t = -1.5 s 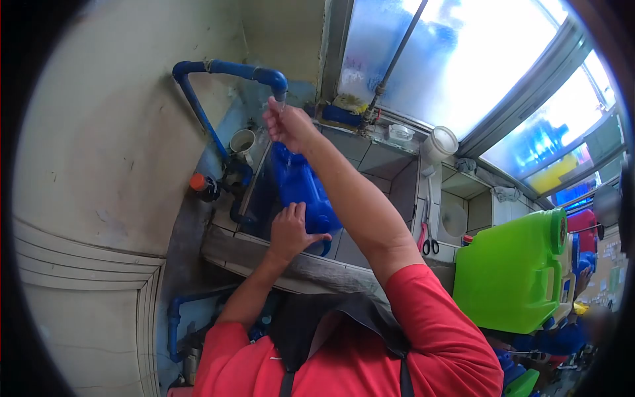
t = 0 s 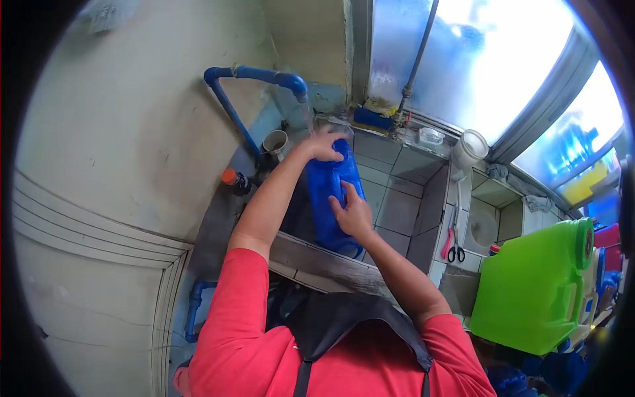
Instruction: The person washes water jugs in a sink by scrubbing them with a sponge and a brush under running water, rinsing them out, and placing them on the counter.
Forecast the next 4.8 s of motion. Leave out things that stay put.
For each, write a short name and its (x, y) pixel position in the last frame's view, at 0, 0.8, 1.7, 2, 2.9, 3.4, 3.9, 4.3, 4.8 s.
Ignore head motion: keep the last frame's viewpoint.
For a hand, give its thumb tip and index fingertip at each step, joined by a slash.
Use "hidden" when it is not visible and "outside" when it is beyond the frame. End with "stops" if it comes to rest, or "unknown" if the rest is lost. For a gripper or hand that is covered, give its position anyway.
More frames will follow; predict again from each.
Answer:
blue water jug: (333, 198) (336, 199) (341, 201) (335, 202) (348, 209) stops
round blue jug cap: (339, 148) (333, 137) (389, 159) (454, 252) (345, 153) (345, 153) (336, 137) (324, 146) (333, 139)
translucent white inner lid: hidden hidden (336, 143) (331, 148) (323, 174) stops
yellow sponge: (380, 106) (380, 106) (380, 106) (380, 106) (380, 106) (382, 106) (347, 121) (325, 126) (364, 92)
left hand: (342, 151)/(334, 132) (343, 151)/(321, 120) (347, 151)/(333, 129) (338, 158)/(329, 131) (343, 146)/(337, 140) (328, 137)/(333, 145) (317, 127)/(324, 131) (308, 122)/(311, 129) (316, 127)/(318, 130)
right hand: (331, 198)/(343, 182) (330, 199)/(341, 184) (399, 165)/(399, 143) (460, 246)/(456, 237) (359, 146)/(357, 142) (378, 116)/(379, 112) (350, 113)/(353, 114) (328, 137)/(328, 134) (365, 98)/(364, 95)

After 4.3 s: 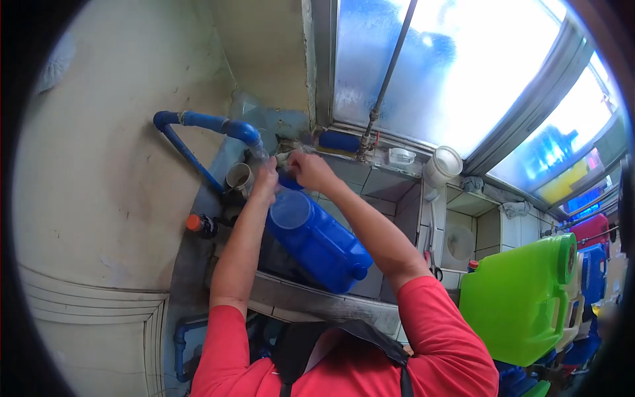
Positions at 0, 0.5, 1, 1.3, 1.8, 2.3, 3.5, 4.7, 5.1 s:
blue water jug: (319, 243) (319, 243) (319, 243) (319, 243) (326, 247) (300, 227) (294, 228) (302, 236) (297, 231)
round blue jug cap: (289, 180) (298, 177) (273, 163) (264, 168) (362, 178) (430, 304) (438, 306) stops
translucent white inner lid: (290, 209) (290, 209) (290, 209) (290, 209) (298, 205) (293, 164) (284, 179) (280, 179) (288, 176)
yellow sponge: (288, 159) (329, 116) (344, 128) stops
white long-handled brush: (432, 210) (432, 210) (432, 210) (432, 210) (432, 210) (432, 210) (294, 178) (275, 195) (324, 180)
left hand: (270, 154)/(274, 161) (278, 159)/(281, 161) (251, 158)/(254, 157) (250, 168)/(242, 157) (311, 205)/(284, 181) (301, 178)/(295, 157) (302, 214)/(261, 201) (309, 211)/(266, 202) (302, 209)/(265, 193)
right hand: (292, 171)/(291, 168) (330, 123)/(328, 119) (279, 158)/(284, 153) (276, 166)/(275, 168) (390, 193)/(388, 177) (445, 300)/(441, 290) (311, 180)/(308, 178) (294, 188)/(296, 185) (347, 188)/(347, 185)

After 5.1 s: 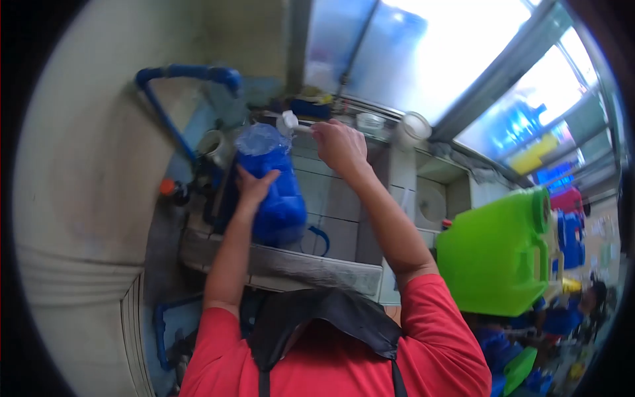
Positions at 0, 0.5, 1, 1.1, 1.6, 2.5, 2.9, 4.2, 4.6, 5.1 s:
blue water jug: (270, 194) (270, 182) (277, 190) (279, 190) (277, 184) (297, 196) (295, 186) (271, 184) (270, 179) (268, 176)
translucent white inner lid: (260, 140) (266, 129) (260, 137) (257, 138) (255, 134) (253, 125) (388, 184) hidden hidden hidden
white long-handled brush: (300, 126) (412, 188) (408, 183) stops
left hand: (274, 172)/(236, 160) (268, 147)/(262, 142) (271, 148)/(262, 148) (271, 147)/(261, 146) (253, 113)/(257, 120) (239, 117)/(242, 110) (278, 146)/(258, 122) (276, 173)/(265, 171) (275, 173)/(274, 176) (276, 174)/(273, 176)
right hand: (320, 143)/(319, 140) (414, 198)/(414, 199) (367, 174)/(377, 166) (331, 176)/(342, 163) (278, 184)/(287, 166) (256, 152)/(260, 140) (395, 182)/(400, 172) (374, 188)/(379, 188) (368, 137)/(367, 137) (311, 100)/(311, 99)

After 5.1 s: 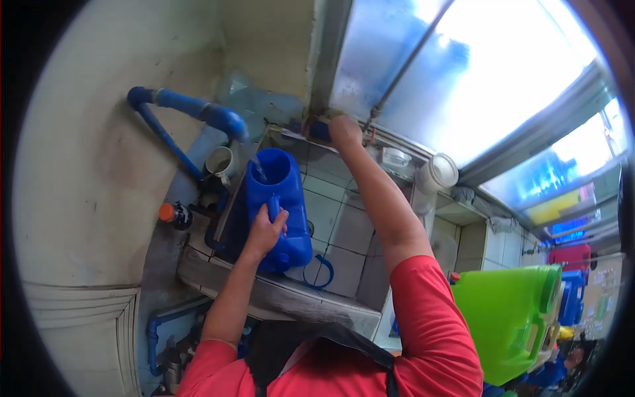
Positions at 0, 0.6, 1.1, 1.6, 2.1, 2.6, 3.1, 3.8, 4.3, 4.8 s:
blue water jug: (278, 210) (275, 210) (277, 225) (275, 215) (281, 222) (277, 210) (293, 220) (346, 222) (328, 228) (345, 186)
yellow sponge: (332, 118) (294, 172) (245, 177) (247, 183) (250, 188) (291, 165) hidden hidden hidden (355, 295)
left hand: (286, 211)/(283, 212) (287, 212)/(283, 209) (288, 212)/(282, 208) (288, 211)/(283, 210) (293, 210)/(282, 204) (281, 205)/(278, 200) (303, 170)/(290, 166) (268, 224)/(267, 206) (252, 172)/(257, 174) (297, 190)/(300, 195)
right hand: (335, 125)/(335, 124) (288, 161)/(298, 156) (257, 173)/(253, 172) (278, 152)/(283, 148) (248, 183)/(258, 180) (298, 182)/(292, 172) (334, 286)/(341, 279) (431, 228)/(410, 215) (401, 214)/(389, 227) (455, 179)/(429, 138)

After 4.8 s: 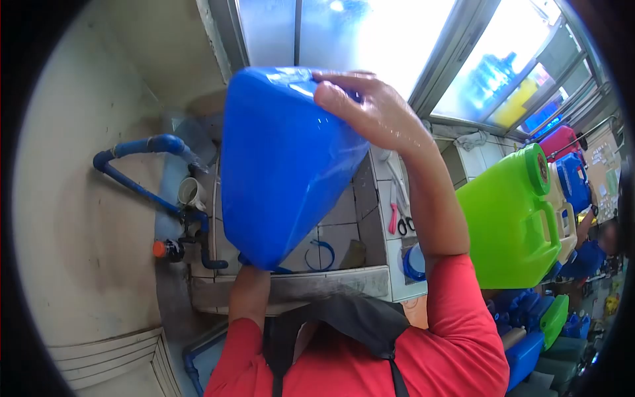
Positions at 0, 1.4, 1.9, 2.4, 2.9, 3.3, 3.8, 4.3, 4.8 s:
blue water jug: (286, 159) (265, 217) (296, 216) (301, 211) (264, 226) (275, 227) (274, 217) stops
left hand: (261, 187)/(268, 191) (247, 171)/(230, 164) (234, 188)/(235, 187) (245, 176)/(238, 176) (256, 169)/(248, 174) (245, 181)/(235, 190) (230, 176)/(232, 191) (233, 166)/(242, 180) (235, 169)/(240, 183)
right hand: (321, 92)/(321, 82) (302, 202)/(308, 186) (326, 206)/(330, 204) (364, 214)/(362, 216) (314, 236)/(311, 234) (312, 229)/(322, 206) (307, 199)/(318, 197) stops

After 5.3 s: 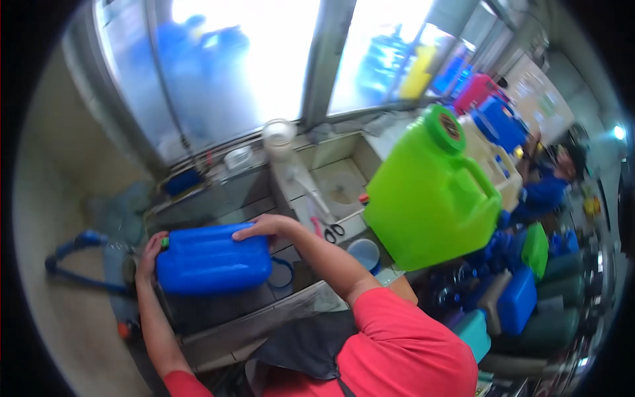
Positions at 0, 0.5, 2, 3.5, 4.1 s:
blue water jug: (213, 259) (211, 269) (217, 253) (199, 268) (190, 277)
white long-handled brush: (309, 191) (309, 191) (309, 191) (300, 183) (183, 237)
left hand: (162, 240)/(168, 234) (188, 221)/(176, 227) (155, 271)/(164, 266) (171, 244)/(155, 237) (190, 267)/(152, 274)
right hand: (238, 237)/(250, 233) (235, 299)/(248, 281) (200, 233)/(227, 237) (307, 188)/(312, 186) (200, 235)/(196, 231)

